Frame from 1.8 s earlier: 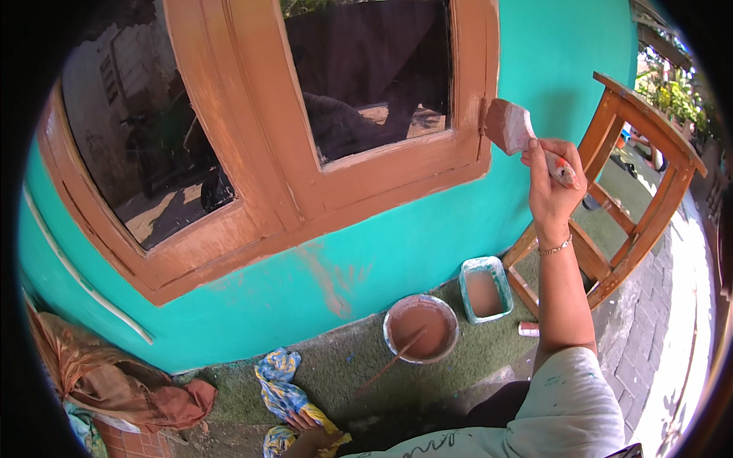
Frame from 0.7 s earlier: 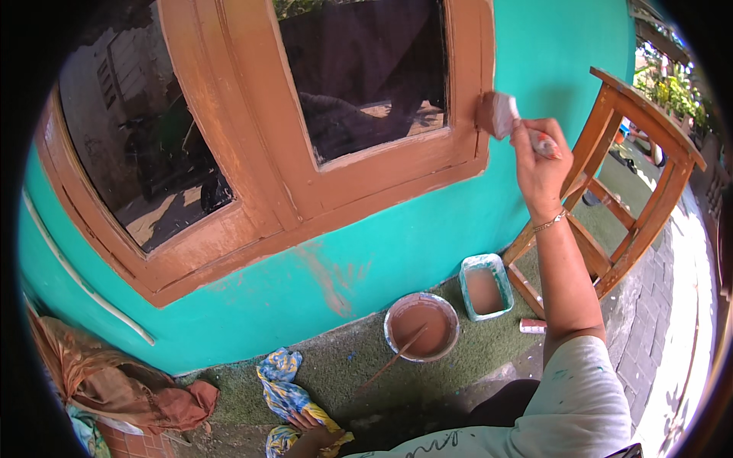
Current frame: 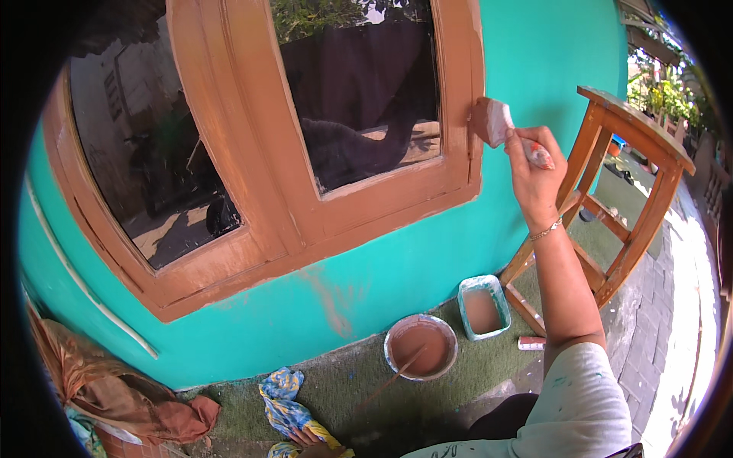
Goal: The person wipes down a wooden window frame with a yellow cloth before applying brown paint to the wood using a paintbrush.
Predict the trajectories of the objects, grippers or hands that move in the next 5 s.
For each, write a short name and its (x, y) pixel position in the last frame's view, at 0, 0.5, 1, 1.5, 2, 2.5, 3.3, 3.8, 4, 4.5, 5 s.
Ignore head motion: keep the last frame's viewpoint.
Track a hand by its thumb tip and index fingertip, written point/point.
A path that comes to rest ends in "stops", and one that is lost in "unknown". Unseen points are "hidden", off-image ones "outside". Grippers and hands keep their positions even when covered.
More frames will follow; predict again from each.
paintbrush with pale handle: (507, 132) (490, 123) (491, 20) (486, 162) (497, 92) (500, 196) (495, 161) (494, 19) (471, 74) (489, 123) (356, 263)
right hand: (512, 136)/(517, 135) (490, 110)/(500, 122) (492, 19)/(500, 22) (491, 160)/(499, 160) (498, 97)/(508, 101) (505, 197)/(510, 197) (496, 150)/(504, 155) (491, 18)/(497, 18) (477, 90)/(484, 85) (496, 137)/(502, 132) (377, 305)/(372, 293)

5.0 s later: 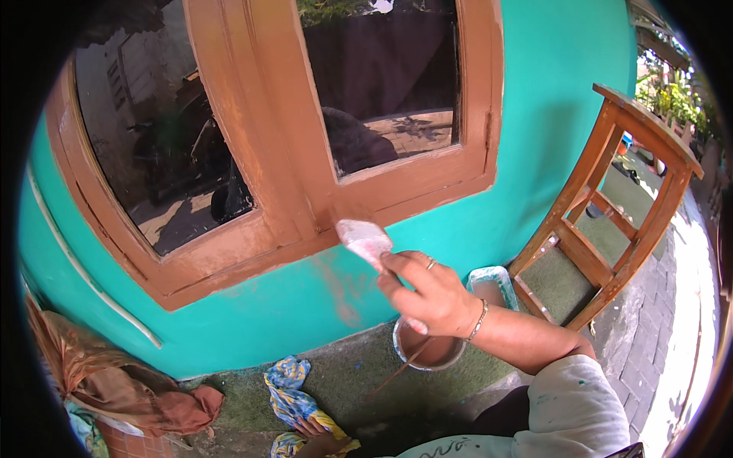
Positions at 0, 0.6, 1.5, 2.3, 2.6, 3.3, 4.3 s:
paintbrush with pale handle: (376, 250) (422, 209) (412, 227) (483, 183) (464, 197) (473, 146) (360, 168)
right hand: (396, 293)/(392, 281) (434, 261)/(428, 242) (423, 286)/(417, 260) (485, 210)/(484, 202) (474, 230)/(469, 223) (487, 146)/(483, 140) (377, 170)/(375, 168)

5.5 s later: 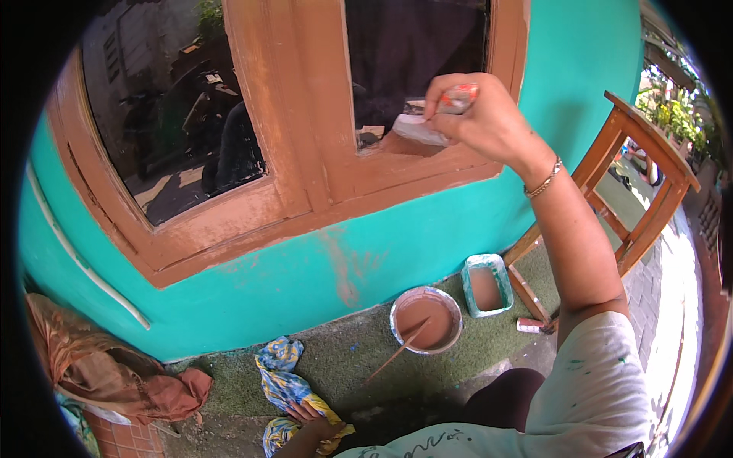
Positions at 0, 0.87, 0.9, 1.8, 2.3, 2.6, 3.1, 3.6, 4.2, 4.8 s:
paintbrush with pale handle: (424, 124) (402, 160) (406, 163) (531, 138) (532, 249) (505, 276) (490, 286) stops
left hand: (345, 426)/(322, 425) (348, 424)/(315, 412) (347, 424)/(315, 411) (342, 420)/(303, 403) (347, 425)/(306, 409) (348, 428)/(317, 426) (344, 427)/(307, 419) (343, 426)/(299, 405) stops
right hand: (437, 121)/(436, 120) (418, 165)/(422, 161) (417, 168)/(421, 164) (546, 137)/(548, 136) (570, 224)/(560, 230) (531, 268)/(525, 273) (510, 278)/(509, 283) (513, 283)/(510, 292) (474, 338)/(471, 340) (458, 341)/(452, 338)

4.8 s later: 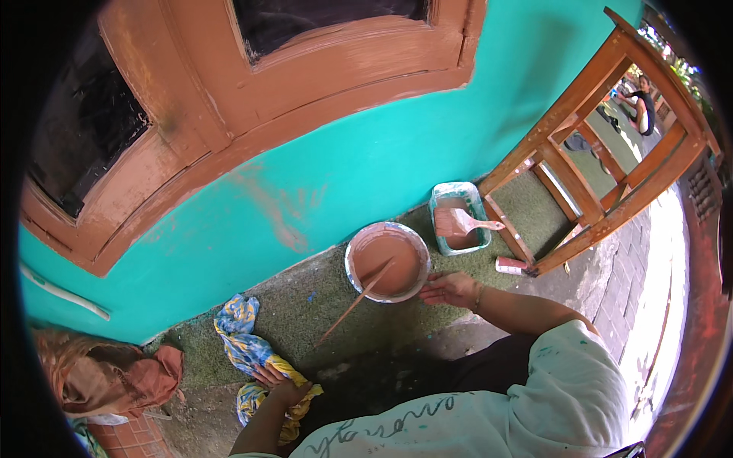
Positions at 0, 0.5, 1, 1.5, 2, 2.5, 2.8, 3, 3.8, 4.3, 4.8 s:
round paint bucket with stirring stick: (387, 262) (390, 262) (418, 279) (441, 291) stops
yellow and blue patterned cloth: (254, 356) (254, 356) (254, 356) (261, 357) (253, 363) (233, 354) (157, 350) (211, 288) (363, 240) (357, 252) (401, 251)
left hand: (313, 385)/(270, 369) (310, 386)/(277, 370) (312, 389)/(283, 379) (288, 365)/(271, 356) (249, 296)/(256, 287) (214, 306)/(233, 281) (139, 313)/(153, 276) (220, 286)/(223, 262) (336, 309)/(328, 286) (279, 289)/(279, 280) (356, 294)/(355, 274)
right hand: (429, 283)/(424, 279) (429, 279)/(422, 279) (458, 294)/(451, 296) (481, 302)/(475, 304) (465, 285)/(462, 286) (300, 321)/(296, 304) (316, 273)/(319, 276) (405, 54)/(344, 59) (437, 57)/(440, 35) (464, 174)/(464, 165) (462, 203)/(460, 200)

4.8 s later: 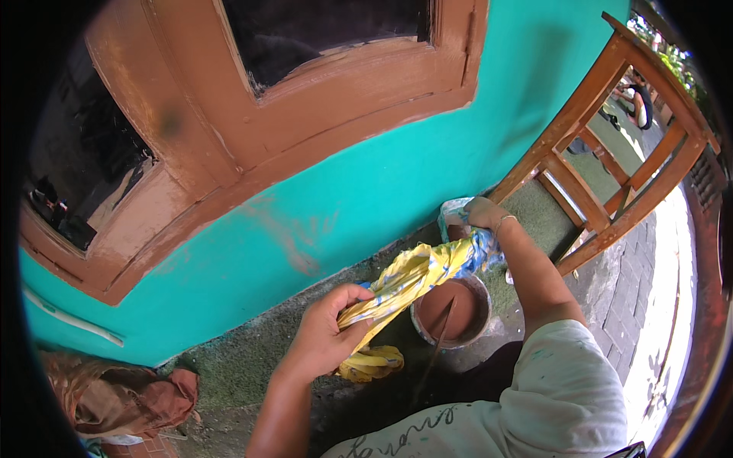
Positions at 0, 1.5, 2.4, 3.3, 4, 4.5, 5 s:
yellow and blue patterned cloth: (412, 275) (448, 282) (452, 289) (367, 256) (323, 257) (275, 296) (290, 312)
left hand: (371, 321)/(369, 301) (457, 332)/(450, 292) (433, 368)/(428, 324) (323, 433)/(300, 359) (286, 449)/(261, 379) outside/(217, 405) outside/(195, 394)
right hand: (467, 218)/(465, 214) (461, 230)/(464, 229) (486, 212)/(480, 206) (445, 69)/(446, 53) (384, 67)/(404, 63) (334, 77)/(313, 62) (398, 84)/(385, 83)

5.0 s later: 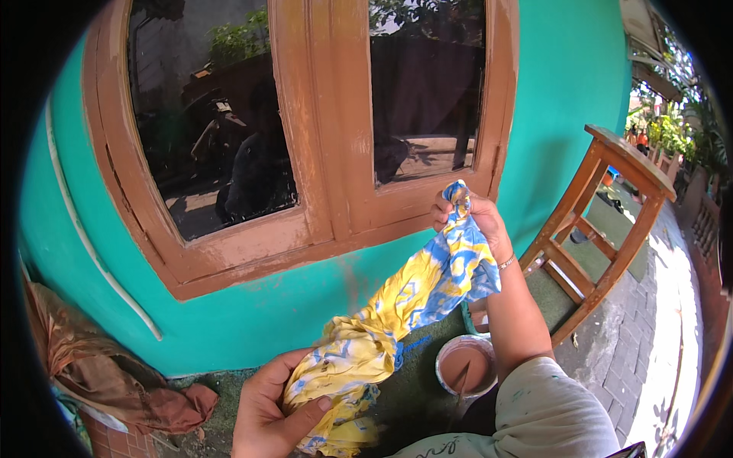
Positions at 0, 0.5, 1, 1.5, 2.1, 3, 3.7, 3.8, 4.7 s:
yellow and blue patterned cloth: (389, 315) (385, 319) (431, 300) (426, 297) (419, 300) (414, 295) (378, 290) (385, 290) (374, 296)
left hand: (336, 406)/(323, 351) (335, 400)/(325, 350) (408, 377)/(398, 341) (411, 361)/(402, 328) (399, 362)/(390, 329) (390, 369)/(380, 334) (387, 368)/(375, 332) (388, 370)/(377, 331) (384, 377)/(371, 334)
right hand: (462, 201)/(455, 199) (445, 200)/(449, 202) (489, 173)/(489, 165) (476, 173)/(476, 159) (463, 176)/(460, 171) (474, 162)/(477, 155) (409, 171)/(409, 167) (434, 169)/(436, 164) (381, 169)/(386, 163)

